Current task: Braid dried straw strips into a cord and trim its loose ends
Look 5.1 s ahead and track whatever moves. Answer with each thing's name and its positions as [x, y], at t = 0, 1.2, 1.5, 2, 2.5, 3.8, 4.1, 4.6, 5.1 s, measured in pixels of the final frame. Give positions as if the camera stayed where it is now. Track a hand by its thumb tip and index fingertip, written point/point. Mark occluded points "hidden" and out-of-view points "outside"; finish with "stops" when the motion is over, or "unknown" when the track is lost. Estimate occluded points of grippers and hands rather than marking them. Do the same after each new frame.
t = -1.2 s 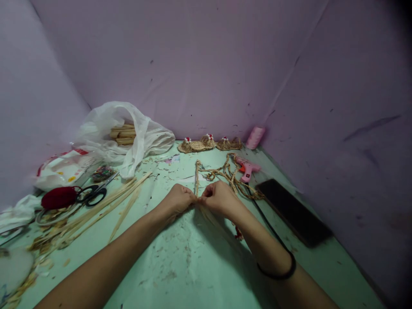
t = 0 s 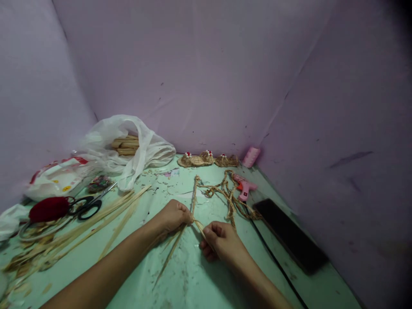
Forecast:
long dried straw strip: [102, 225] [102, 225] [102, 225] [102, 225] hidden [156, 240] [162, 244] [156, 244] [154, 247]
left hand: [192, 221]/[191, 224] [193, 219]/[192, 222] [190, 220]/[193, 224] [187, 220]/[185, 225] [158, 211]/[154, 216] [180, 223]/[180, 226] [188, 222]/[183, 231] [188, 219]/[185, 222] [190, 219]/[186, 223]
right hand: [202, 230]/[204, 237] [205, 215]/[205, 222] [193, 217]/[194, 223] [194, 216]/[195, 223] [193, 215]/[194, 222] [194, 215]/[192, 222] [193, 217]/[191, 221] [193, 214]/[193, 218] [193, 214]/[194, 215]

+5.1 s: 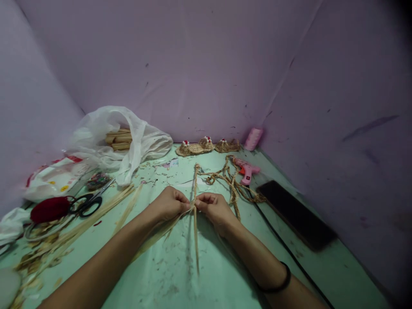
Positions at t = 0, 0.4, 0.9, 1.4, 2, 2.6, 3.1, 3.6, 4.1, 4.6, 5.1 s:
long dried straw strip: [156, 238] [152, 245] [153, 250] [152, 251] hidden hidden [201, 267] [206, 266] [193, 265] [211, 260] [225, 266]
left hand: [191, 208]/[188, 212] [191, 206]/[188, 213] [191, 210]/[188, 213] [187, 206]/[188, 205] [184, 207]/[183, 214] [182, 208]/[184, 212] [195, 212]/[191, 217] [198, 210]/[192, 212] [195, 212]/[196, 207] [194, 209]/[193, 203] [197, 205]/[192, 207]

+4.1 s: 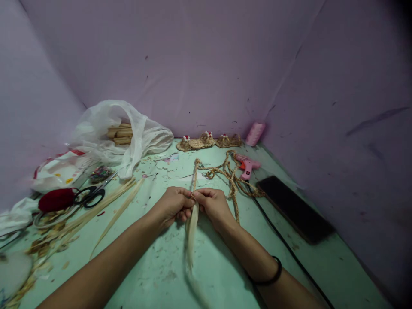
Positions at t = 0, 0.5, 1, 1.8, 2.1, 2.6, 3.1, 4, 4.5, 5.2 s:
long dried straw strip: [191, 253] [208, 249] [221, 254] [221, 244] [221, 243] hidden hidden hidden hidden hidden
left hand: [194, 204]/[195, 200] [193, 202]/[192, 196] [195, 198]/[191, 199] [192, 201]/[192, 203] [190, 202]/[191, 205] [191, 203]/[190, 205] [191, 199]/[188, 202] [189, 210]/[189, 216] [188, 198]/[189, 196] [189, 206]/[187, 210]

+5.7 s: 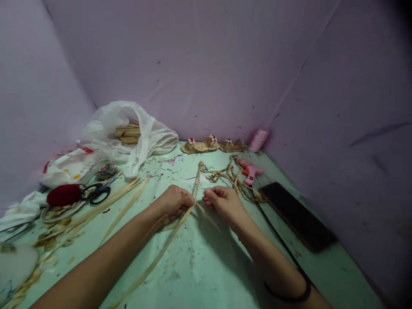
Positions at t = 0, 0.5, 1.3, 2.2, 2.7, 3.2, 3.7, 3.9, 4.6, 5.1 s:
tapered dried straw strip: [121, 214] [121, 214] [121, 214] [121, 214] [121, 214] [121, 214] [116, 218] [115, 219] [152, 237] [154, 243]
left hand: [195, 204]/[193, 206] [190, 213]/[187, 221] [197, 209]/[193, 214] [194, 209]/[191, 210] [191, 212]/[190, 217] [199, 229]/[197, 232] [178, 212]/[175, 219] [141, 179]/[139, 182] [176, 218]/[178, 221] [185, 217]/[185, 220]
right hand: [200, 196]/[201, 204] [196, 206]/[198, 210] [192, 208]/[194, 211] [194, 214]/[196, 217] [197, 211]/[198, 214] [196, 212]/[198, 212] [197, 216]/[196, 217] stops

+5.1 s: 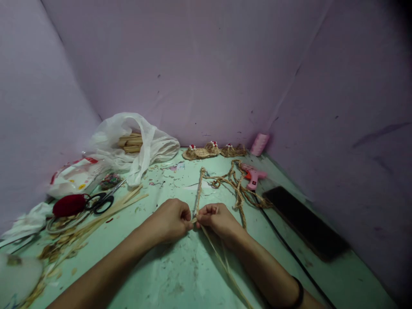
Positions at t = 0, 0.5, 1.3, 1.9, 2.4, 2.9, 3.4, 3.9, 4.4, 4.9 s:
tapered dried straw strip: [157, 253] [160, 259] [160, 264] [164, 264] [169, 253] [166, 262] [181, 262] [196, 262] hidden hidden
left hand: [188, 225]/[189, 228] [190, 221]/[190, 230] [197, 223]/[195, 228] [195, 221]/[195, 226] [194, 219]/[194, 222] [191, 225]/[193, 230] [189, 225]/[192, 228] [191, 222]/[193, 226] [197, 223]/[193, 217] [201, 220]/[188, 226]
right hand: [198, 221]/[198, 223] [197, 220]/[198, 223] [196, 223]/[197, 222] [198, 231]/[194, 236] [202, 210]/[200, 216] [199, 220]/[198, 224] [199, 220]/[197, 222] [197, 219]/[196, 223] stops

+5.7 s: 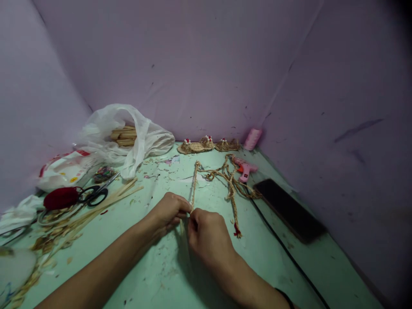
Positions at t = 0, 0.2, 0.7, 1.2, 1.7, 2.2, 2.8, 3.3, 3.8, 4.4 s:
braided straw cord: [194, 189] [194, 189] [194, 189] [195, 190] [195, 189] [192, 189] [193, 193] [196, 196] [197, 197] [192, 197]
left hand: [190, 212]/[187, 212] [190, 214]/[191, 214] [193, 213]/[192, 216] [194, 217]/[192, 220] [195, 214]/[192, 218] [189, 217]/[192, 220] [197, 239]/[200, 240] [201, 220]/[199, 224] [198, 221]/[194, 220] [193, 218]/[188, 219]
right hand: [192, 225]/[187, 226] [189, 225]/[188, 229] [193, 209]/[195, 207] [198, 233]/[206, 245] [201, 236]/[207, 248] [190, 214]/[191, 218] [194, 217]/[194, 217] [197, 219]/[199, 222] [204, 221]/[202, 224] [208, 201]/[203, 208]

